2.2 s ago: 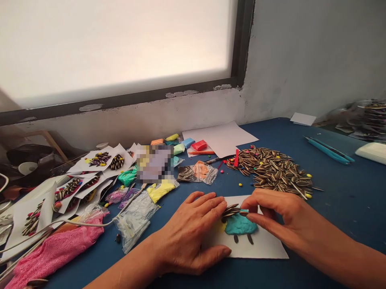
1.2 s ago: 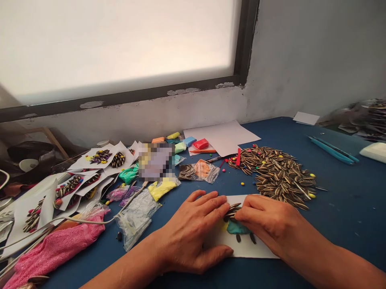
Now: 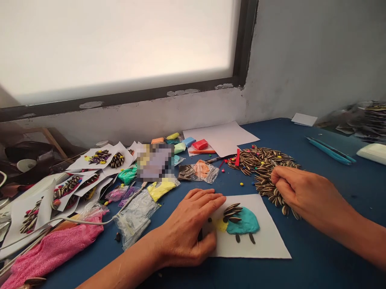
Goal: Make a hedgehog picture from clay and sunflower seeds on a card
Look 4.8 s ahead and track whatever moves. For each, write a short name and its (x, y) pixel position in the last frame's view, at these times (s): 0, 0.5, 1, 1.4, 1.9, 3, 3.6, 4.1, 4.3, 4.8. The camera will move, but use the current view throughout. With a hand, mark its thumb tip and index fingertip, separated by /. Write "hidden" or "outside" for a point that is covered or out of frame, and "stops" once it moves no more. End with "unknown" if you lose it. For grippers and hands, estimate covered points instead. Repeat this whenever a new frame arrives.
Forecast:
striped sunflower seed: hidden hidden hidden (260, 175) (239, 226) (235, 220) (232, 223) stops
left hand: (208, 234)/(228, 201) (210, 237)/(230, 208) (209, 237)/(232, 208) (210, 236)/(232, 207) (221, 242)/(231, 206) stops
right hand: (279, 177)/(279, 189) (260, 181)/(258, 189) (258, 176)/(258, 180) (262, 173)/(254, 174) (243, 222)/(241, 234) (243, 221)/(243, 232) (242, 220)/(238, 233) (247, 218)/(243, 234) (249, 217)/(243, 234) (253, 200)/(252, 207)

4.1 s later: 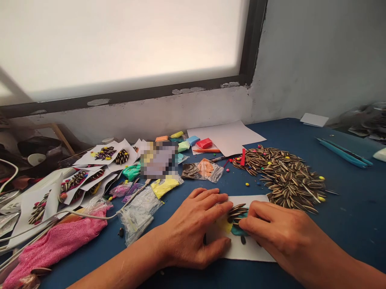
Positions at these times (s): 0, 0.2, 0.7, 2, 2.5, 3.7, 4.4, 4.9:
striped sunflower seed: hidden hidden hidden (267, 192) (262, 199) (237, 226) stops
right hand: (254, 220)/(249, 236) (256, 219)/(248, 236) (260, 201)/(258, 208) (264, 189)/(258, 187) (262, 199)/(259, 204) (250, 230)/(243, 241) (247, 227)/(237, 235) (250, 226)/(240, 239)

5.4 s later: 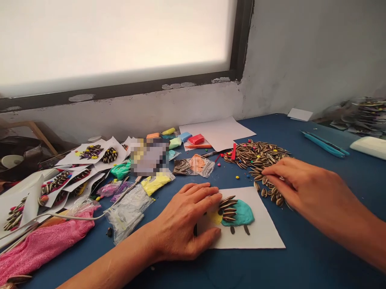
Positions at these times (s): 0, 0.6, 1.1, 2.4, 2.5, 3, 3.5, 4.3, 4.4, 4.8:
white card with clay hedgehog: (233, 217) (227, 211) stops
striped sunflower seed: hidden hidden hidden (239, 167) (237, 176) (234, 198) (231, 198) (227, 199) stops
left hand: (216, 232)/(225, 199) (213, 222)/(219, 194) (211, 222)/(221, 195) stops
right hand: (266, 174)/(263, 179) (259, 180)/(251, 179) (256, 178)/(256, 182) (246, 167)/(242, 170) (242, 175)/(236, 178) (242, 195)/(237, 204) (240, 195)/(235, 205) (237, 198)/(232, 207) (239, 198)/(233, 208) (236, 200)/(233, 207)

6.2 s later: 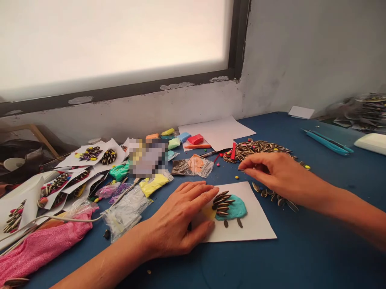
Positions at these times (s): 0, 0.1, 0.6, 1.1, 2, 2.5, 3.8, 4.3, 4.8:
striped sunflower seed: (240, 170) (238, 178) (234, 190) (229, 192) (228, 194) (231, 194) stops
striped sunflower seed: hidden hidden hidden hidden hidden hidden hidden (247, 171) (237, 183)
right hand: (244, 166)/(238, 171) (242, 177)/(239, 185) (239, 186)/(235, 196) (236, 188)/(232, 198) (233, 189)/(234, 200) (239, 182)/(231, 191) (254, 163)/(250, 166) (247, 171)/(246, 177) (243, 181)/(236, 190)

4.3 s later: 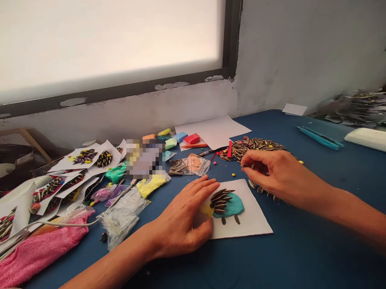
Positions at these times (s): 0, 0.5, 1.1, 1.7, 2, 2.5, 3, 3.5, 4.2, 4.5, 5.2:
striped sunflower seed: (243, 169) (234, 180) (233, 193) (229, 193) (229, 194) (228, 194) hidden hidden hidden hidden hidden
striped sunflower seed: hidden hidden hidden hidden hidden hidden hidden hidden (245, 172) (240, 181) (232, 201)
right hand: (243, 168)/(243, 175) (239, 178)/(234, 188) (239, 190)/(237, 198) (237, 189)/(236, 198) (236, 189)/(235, 201) (236, 190)/(235, 197) (257, 166)/(255, 172) (259, 169)/(258, 177) (244, 175)/(237, 174) (239, 181)/(238, 189) (236, 199)/(236, 209)

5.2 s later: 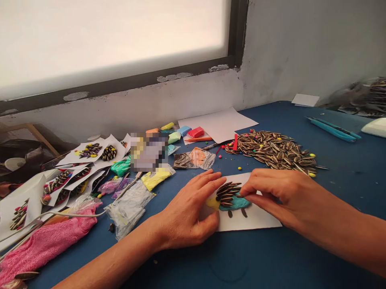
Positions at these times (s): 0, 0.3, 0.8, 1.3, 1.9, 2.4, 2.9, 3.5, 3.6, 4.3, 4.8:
striped sunflower seed: hidden hidden hidden hidden hidden hidden hidden (245, 169) (246, 169) (242, 189) (240, 189)
right hand: (244, 193)/(243, 203) (245, 191)/(240, 202) (245, 190)/(245, 201) (243, 192)/(239, 202) (239, 193)/(236, 203) (269, 158)/(267, 164) (261, 155)/(259, 162) (246, 169)/(240, 172) (247, 170)/(242, 174) (248, 186)/(250, 195) (248, 188)/(245, 196)

